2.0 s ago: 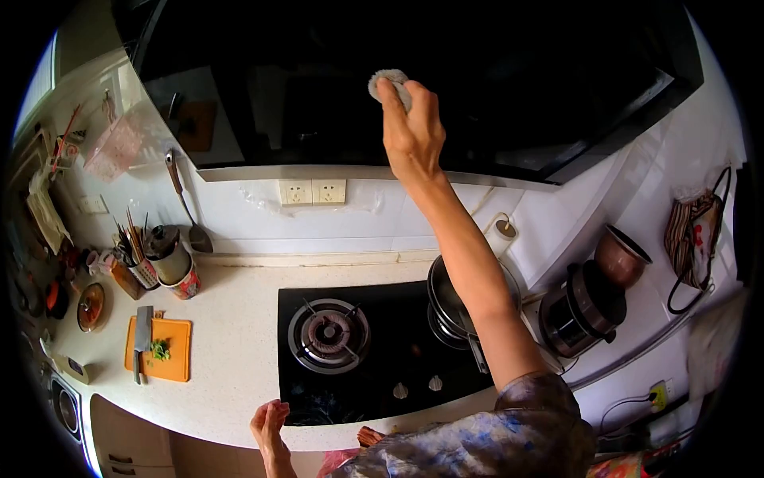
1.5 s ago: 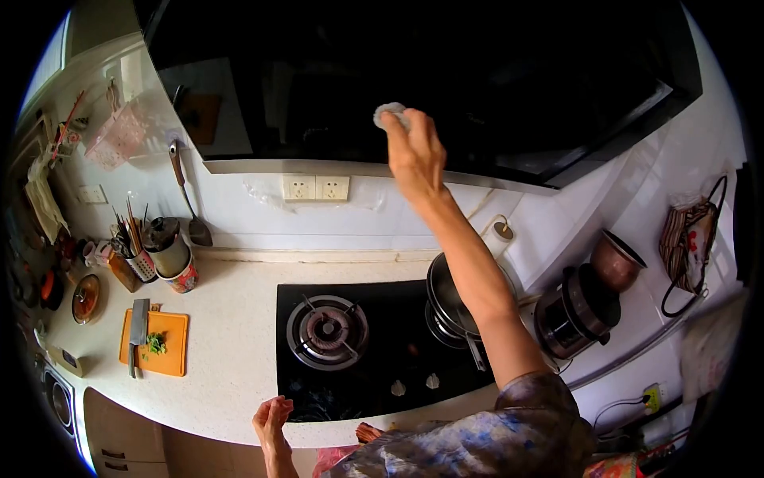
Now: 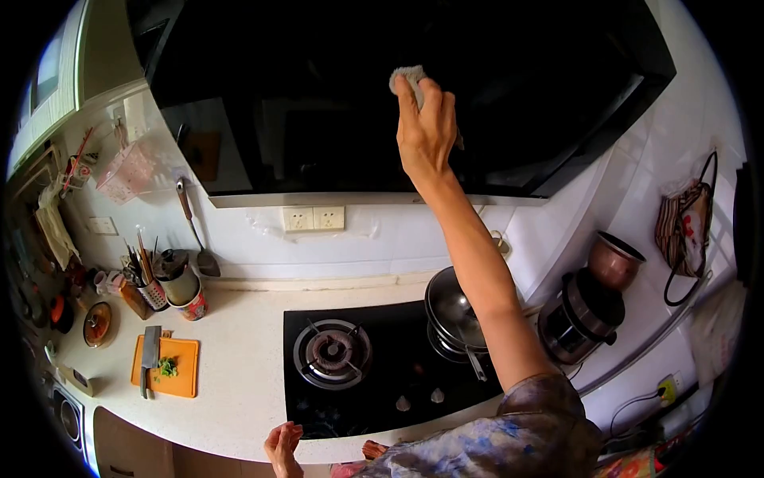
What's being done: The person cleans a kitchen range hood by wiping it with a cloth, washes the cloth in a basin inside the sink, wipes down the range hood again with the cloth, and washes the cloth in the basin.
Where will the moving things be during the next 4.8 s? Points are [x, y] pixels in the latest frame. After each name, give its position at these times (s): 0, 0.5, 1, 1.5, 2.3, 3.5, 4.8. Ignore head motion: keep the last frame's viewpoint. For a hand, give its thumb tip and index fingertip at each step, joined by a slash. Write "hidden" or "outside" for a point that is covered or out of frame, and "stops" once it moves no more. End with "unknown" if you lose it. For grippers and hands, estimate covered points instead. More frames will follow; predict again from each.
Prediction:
grey cleaning cloth: [408, 81] [412, 84] [550, 88] [325, 119] [342, 49] [270, 151] [278, 363]
left hand: [286, 428]/[290, 423] [285, 428]/[291, 423] [283, 437]/[288, 432] [281, 437]/[282, 431] [278, 433]/[284, 427] [288, 413]/[298, 414] [231, 369]/[242, 348]
right hand: [413, 106]/[405, 83] [413, 107]/[407, 84] [529, 91]/[546, 77] [344, 142]/[335, 125] [357, 84]/[347, 69] [291, 156]/[276, 150] [286, 351]/[261, 343]

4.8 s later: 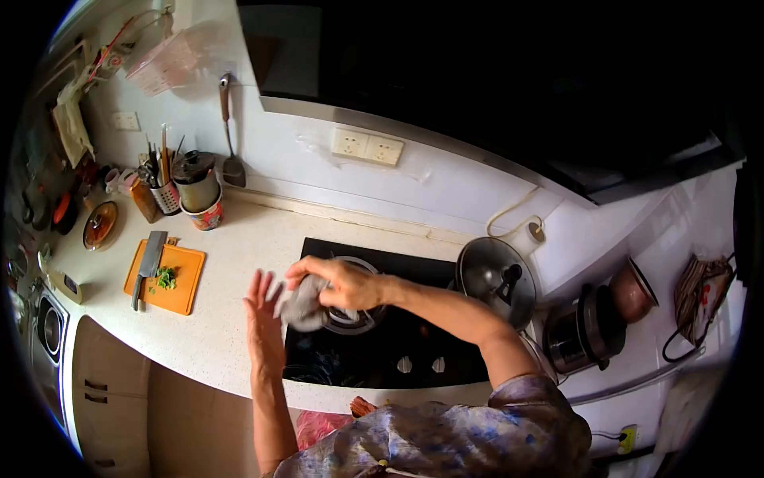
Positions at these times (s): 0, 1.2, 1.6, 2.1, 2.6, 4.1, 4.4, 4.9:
grey cleaning cloth: [304, 304] [352, 99] [500, 135] [396, 97] [402, 97] outside [296, 45] outside
left hand: [245, 302]/[261, 277] [250, 365]/[255, 363] [273, 373]/[277, 371] [266, 370]/[271, 369] [274, 368]/[279, 367] [253, 378]/[258, 377] [250, 368]/[256, 367] [251, 362]/[257, 361]
right hand: [317, 291]/[290, 277] [346, 115]/[349, 98] [497, 145]/[510, 133] [402, 112]/[409, 97] [414, 116]/[418, 98] outside [308, 53]/[294, 44] outside

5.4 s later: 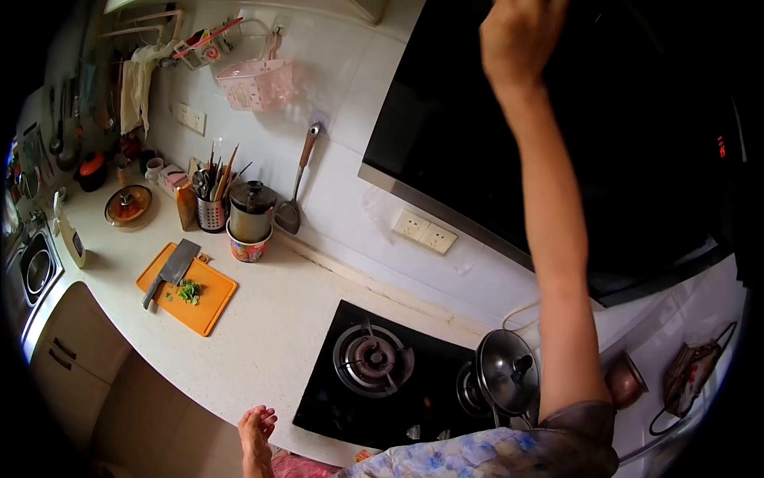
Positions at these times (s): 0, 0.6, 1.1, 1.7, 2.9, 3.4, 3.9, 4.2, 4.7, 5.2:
grey cleaning cloth: [439, 35] [465, 27] [418, 121] [412, 109] [434, 12] outside outside outside outside hidden
left hand: [257, 408]/[262, 407] [251, 408]/[255, 408] [259, 401]/[263, 401] [304, 347]/[312, 346] [468, 68]/[486, 42] [548, 4]/outside outside [527, 31]/[558, 6] outside unknown
right hand: outside [470, 56]/[458, 32] [428, 120]/[424, 108] [423, 125]/[413, 107] [463, 316]/[463, 303] [468, 313]/[467, 301] [486, 342]/[485, 334] [482, 348]/[481, 340] [499, 352]/[497, 344] [577, 292]/[599, 263]

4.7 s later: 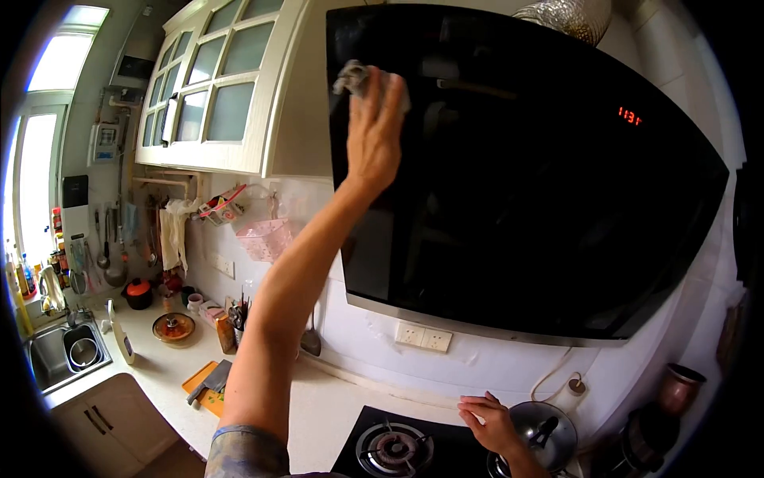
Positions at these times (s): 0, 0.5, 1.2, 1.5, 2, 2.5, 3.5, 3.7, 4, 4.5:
grey cleaning cloth: [361, 81] [477, 69] [396, 42] [655, 111] [482, 32] [695, 156] [691, 137] [725, 181] [671, 282] hidden
left hand: [393, 103]/[396, 69] [466, 94]/[496, 59] [353, 263]/[378, 258] [321, 346]/[332, 346] [371, 372]/[377, 370] [337, 406]/[338, 406] [489, 395]/[479, 393] [428, 403]/[425, 404] [466, 405]/[461, 407] [455, 414]/[451, 417]
right hand: [463, 414]/[461, 408] [492, 347]/[505, 317] [402, 61]/[379, 40] [648, 118]/[659, 103] [485, 48]/[478, 18] [684, 155]/[700, 151] [696, 147]/[696, 130] [721, 182]/[729, 175] [665, 285]/[679, 278] [720, 193]/[726, 183]

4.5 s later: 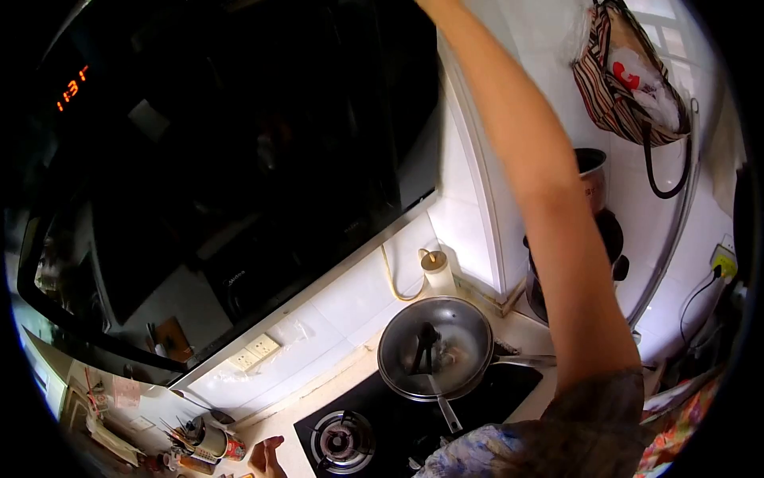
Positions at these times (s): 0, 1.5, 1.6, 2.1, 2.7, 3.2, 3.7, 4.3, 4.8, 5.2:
grey cleaning cloth: hidden [384, 169] [388, 193] [401, 195] [319, 242] [243, 291] [197, 345] [174, 372] [163, 389] [156, 385]
left hand: [268, 445]/[277, 442] [300, 461]/[313, 460] [300, 463]/[312, 462] outside outside outside outside outside outside outside
right hand: outside [396, 179]/[382, 175] [398, 200]/[384, 197] [398, 190]/[407, 181] [336, 243]/[318, 239] [254, 296]/[241, 297] [205, 343]/[192, 352] [180, 369]/[171, 372] [168, 387]/[162, 388] [161, 385]/[155, 382]

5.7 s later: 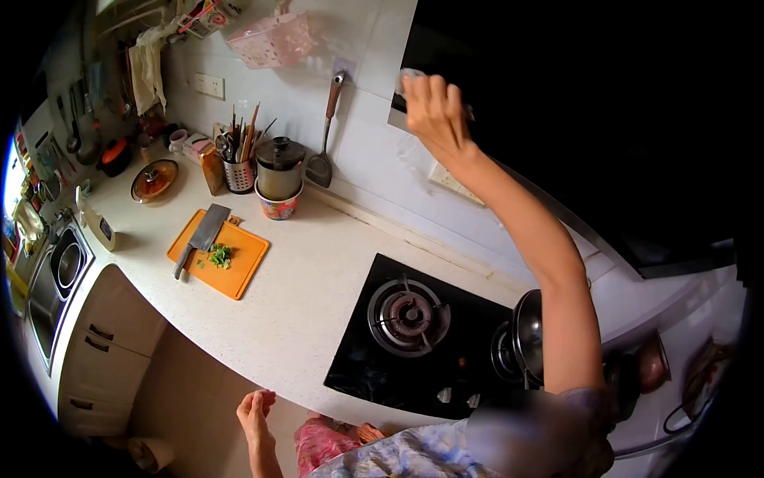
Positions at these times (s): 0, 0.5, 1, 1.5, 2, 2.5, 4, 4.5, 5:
grey cleaning cloth: [413, 81] [425, 91] [411, 82] [436, 101] [411, 100] outside outside [326, 109] [78, 361]
left hand: [260, 393]/[269, 394] [275, 400]/[284, 402] [275, 402]/[283, 404] [276, 405]/[285, 406] [270, 406]/[277, 407] [269, 392]/[276, 392] [260, 443]/[267, 441] [219, 454]/[225, 453] [97, 426]/[103, 422]
right hand: [424, 94]/[422, 88] [433, 97]/[435, 91] [426, 96]/[428, 95] [444, 106]/[443, 101] [429, 106]/[423, 95] outside outside [346, 129]/[325, 107] [69, 338]/[80, 343]

